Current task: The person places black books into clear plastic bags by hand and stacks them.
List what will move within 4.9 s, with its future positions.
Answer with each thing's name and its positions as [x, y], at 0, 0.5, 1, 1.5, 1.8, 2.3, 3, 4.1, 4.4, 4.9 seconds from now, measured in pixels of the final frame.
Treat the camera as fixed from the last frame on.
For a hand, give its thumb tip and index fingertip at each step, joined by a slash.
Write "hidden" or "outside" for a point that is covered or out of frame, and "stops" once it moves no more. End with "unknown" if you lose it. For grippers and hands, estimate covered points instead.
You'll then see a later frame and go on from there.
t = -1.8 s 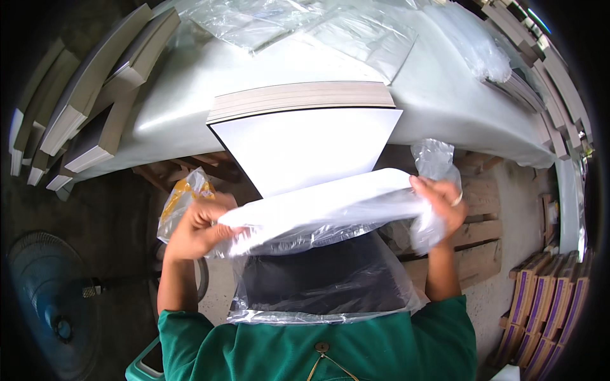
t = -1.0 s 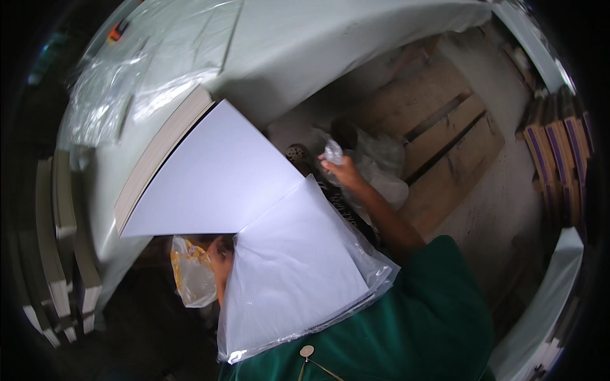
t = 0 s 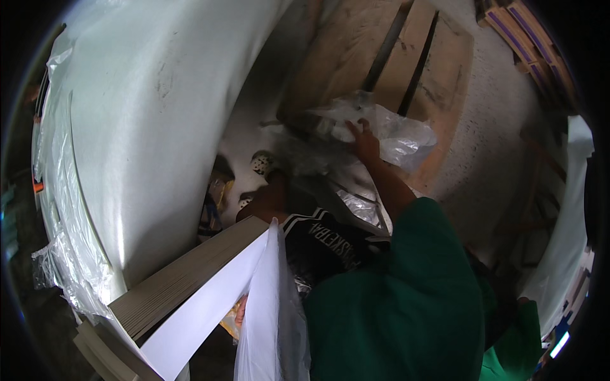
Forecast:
black and white book: [272, 310] [301, 333] [301, 333] [301, 333] [301, 333] [301, 333] [301, 333] hidden hidden hidden
black and white book: [205, 305] [205, 305] [205, 305] [205, 305] [205, 305] [205, 305] [265, 352] [293, 378] stops
clear plastic bag: [272, 314] [307, 340] [307, 340] [307, 340] [307, 340] [307, 340] [307, 340] hidden hidden hidden
bunch of clear plastic bags: [381, 133] [314, 171] [202, 354] [205, 356] [181, 361] [249, 333] [243, 359] [219, 352] [215, 348] [232, 344]
clear plastic bag: hidden hidden hidden hidden [252, 356] [237, 344] [269, 360] [299, 373] stops
left hand: [258, 307]/[257, 303] [220, 363]/[209, 337] [210, 368]/[214, 359] [190, 363]/[200, 353] outside [201, 358]/[210, 354] outside/[240, 376] [208, 358]/[215, 351] [207, 357]/[210, 350] [180, 368]/[194, 365]
right hand: [354, 137]/[356, 120] [309, 237]/[303, 237] [200, 365]/[198, 353] [212, 369]/[214, 360] [217, 376]/[230, 360] [253, 344]/[230, 323] [275, 364]/[244, 355] [208, 356]/[193, 340] [203, 351]/[194, 340] [241, 356]/[227, 345]

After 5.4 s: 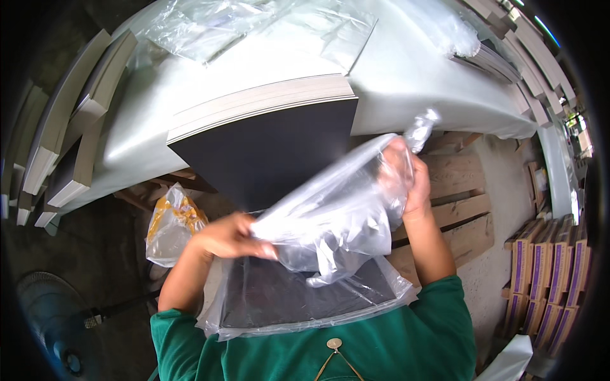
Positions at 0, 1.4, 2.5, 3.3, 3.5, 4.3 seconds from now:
black and white book: [267, 152] [284, 197] [294, 259] stops
bunch of clear plastic bags: [412, 148] [380, 184] [321, 163] [315, 167] [356, 153] [376, 161]
clear plastic bag: [329, 214] [284, 200] [299, 264] stops
clear plastic bag: hidden hidden hidden hidden [313, 190] [280, 215]
left hand: [240, 214]/[252, 205] [218, 202]/[226, 197] [287, 176]/[281, 182] [261, 156]/[268, 165] [282, 229]/[285, 229] [205, 256]/[212, 244]
right hand: [393, 161]/[375, 166] [372, 177]/[357, 168] [318, 162]/[309, 153] [318, 164]/[304, 155] [355, 153]/[349, 153] [364, 171]/[352, 152]

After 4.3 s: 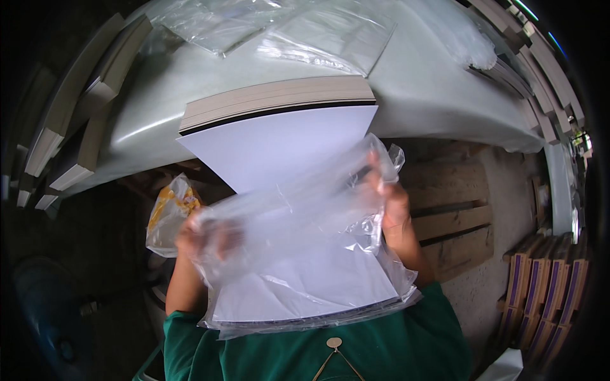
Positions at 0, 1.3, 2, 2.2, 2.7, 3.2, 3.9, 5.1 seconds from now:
black and white book: hidden [276, 142] [276, 142] [276, 142] [276, 142] [276, 142] [276, 142] [298, 194]
bunch of clear plastic bags: [389, 171] [385, 188] [329, 179] [330, 184] [351, 211] [278, 189] [269, 159] [298, 203]
clear plastic bag: [291, 219] [309, 271] stops
left hand: [211, 256]/[219, 244] [251, 216]/[252, 209] [301, 163]/[303, 173] [299, 166]/[302, 164] [318, 247]/[318, 243] [212, 168]/[237, 170] [192, 177]/[194, 167] [203, 202]/[213, 192]
right hand: [377, 180]/[365, 160] [391, 174]/[367, 148] [340, 164]/[334, 166] [352, 164]/[342, 171] [384, 173]/[383, 152] [380, 194]/[358, 182] [381, 131]/[372, 98] [390, 182]/[389, 168]

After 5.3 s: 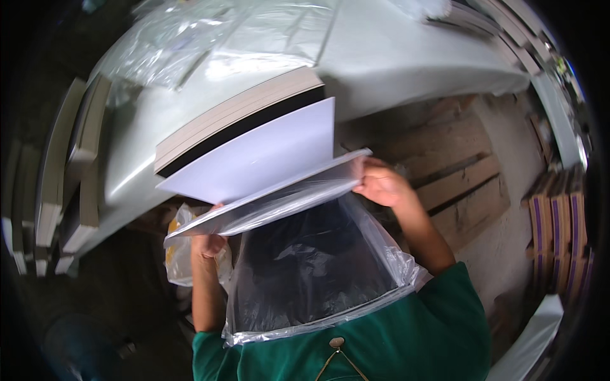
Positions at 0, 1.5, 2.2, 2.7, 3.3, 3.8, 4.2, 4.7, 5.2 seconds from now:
black and white book: [272, 195] [302, 262] stops
bunch of clear plastic bags: [276, 202] [296, 267] stops
clear plastic bag: hidden [399, 157] [325, 202] [303, 210] [279, 177] [298, 211] [294, 207] [290, 196] [284, 197]
left hand: [214, 214]/[222, 210] [231, 248]/[229, 227] [211, 185]/[211, 174] [259, 223]/[241, 215] [224, 218]/[217, 208] [291, 195]/[288, 174] [285, 194]/[279, 188] [276, 189]/[269, 187] [261, 177]/[264, 179]
right hand: [361, 168]/[349, 160] [380, 176]/[380, 175] [341, 174]/[335, 163] [317, 200]/[302, 181] [359, 132]/[353, 127] [305, 180]/[310, 193] [299, 191]/[305, 191] [297, 189]/[290, 177] [294, 172]/[303, 182]

